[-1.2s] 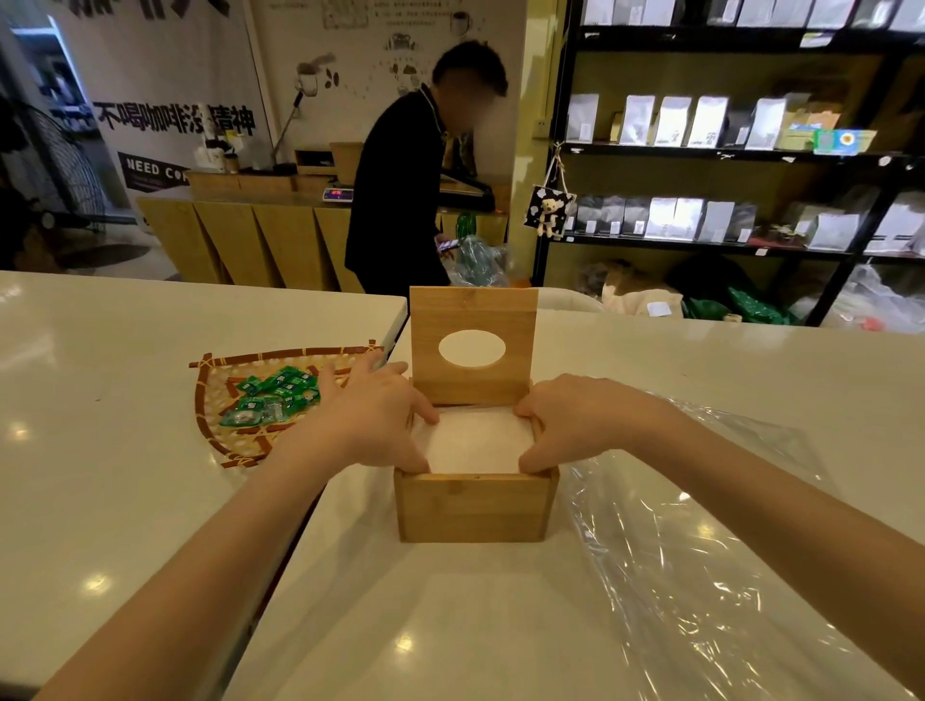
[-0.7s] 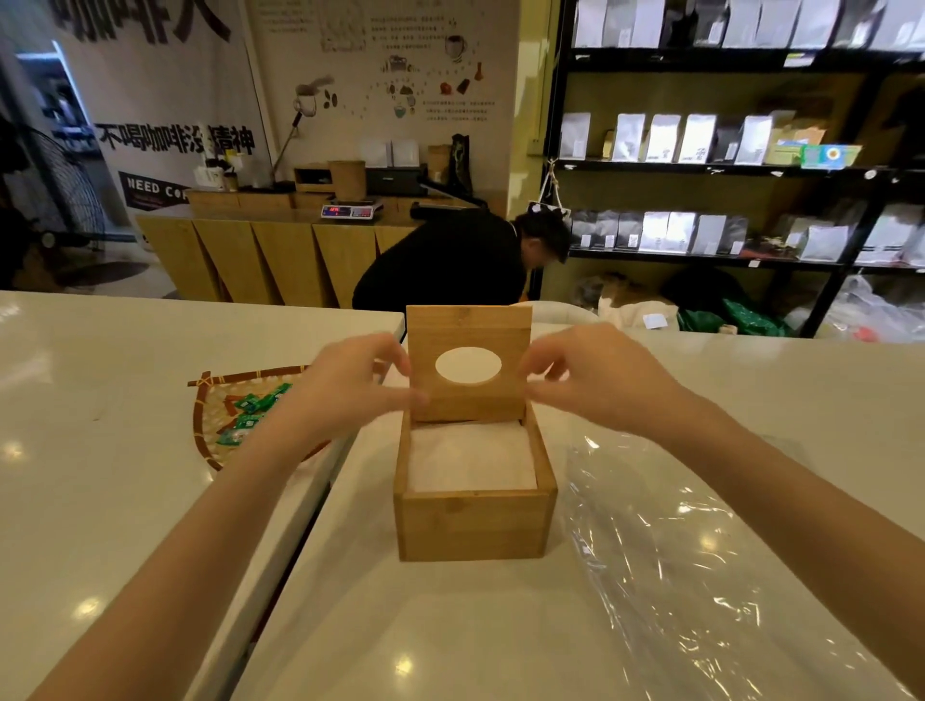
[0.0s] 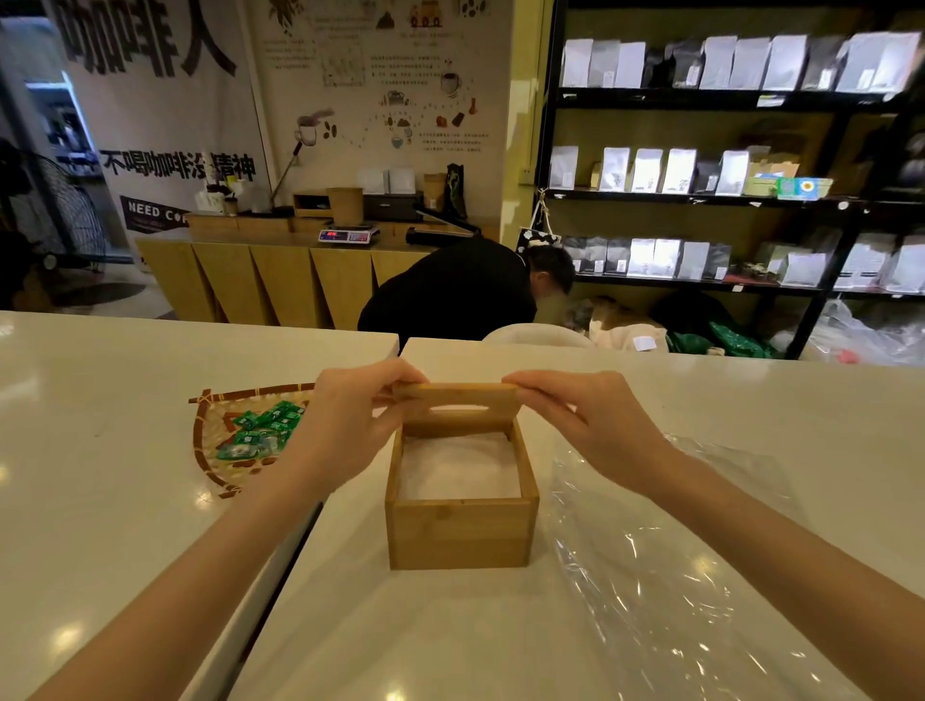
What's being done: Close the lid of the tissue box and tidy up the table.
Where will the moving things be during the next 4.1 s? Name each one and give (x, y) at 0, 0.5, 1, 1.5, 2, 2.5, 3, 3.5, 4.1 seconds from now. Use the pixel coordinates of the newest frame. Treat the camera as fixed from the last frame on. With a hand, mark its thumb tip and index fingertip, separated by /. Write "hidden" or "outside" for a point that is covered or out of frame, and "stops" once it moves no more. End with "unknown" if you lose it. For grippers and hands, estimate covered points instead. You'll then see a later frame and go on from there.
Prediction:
wooden tissue box lid with oval hole: (457, 406) (461, 457) stops
clear plastic packaging: (687, 571) (687, 571) (687, 571) (687, 571) (725, 593) (800, 575) (769, 552) (757, 523) (787, 480)
left hand: (418, 404)/(431, 384) (430, 505)/(433, 452) (468, 495)/(454, 467) (608, 536)/(589, 502) (598, 559)/(632, 532) (662, 509)/(664, 459) (696, 605)/(664, 474) (668, 492)/(645, 463) (679, 380)/(667, 362)
right hand: (516, 391)/(499, 375) (515, 504)/(495, 477) (543, 509)/(518, 478) (827, 543)/(843, 555) (850, 551)/(835, 516) outside outside (910, 516)/(899, 486) outside

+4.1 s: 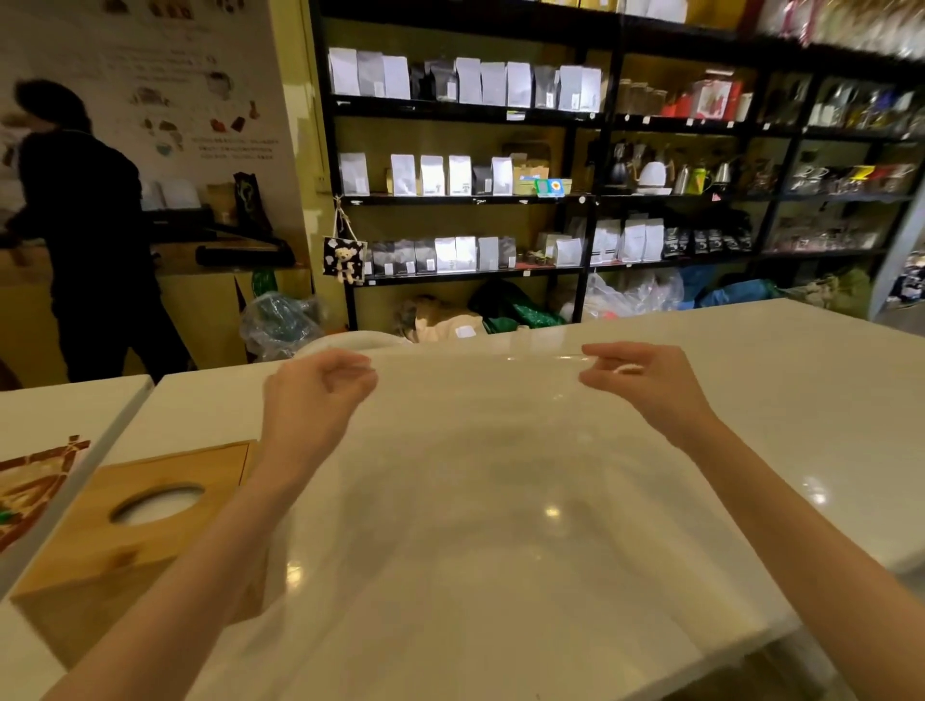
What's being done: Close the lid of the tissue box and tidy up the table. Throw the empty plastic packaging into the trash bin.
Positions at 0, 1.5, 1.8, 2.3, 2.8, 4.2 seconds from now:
clear plastic packaging: (484, 434) (417, 422) (402, 402) (388, 456) (374, 464) outside
left hand: (376, 368)/(370, 354) (341, 398)/(370, 369) (315, 413)/(350, 374) (335, 415)/(331, 353) (321, 457)/(240, 361) outside
right hand: (581, 372)/(580, 347) (486, 366)/(459, 364) (488, 385)/(463, 370) (470, 421)/(451, 365) (469, 420)/(449, 421) outside

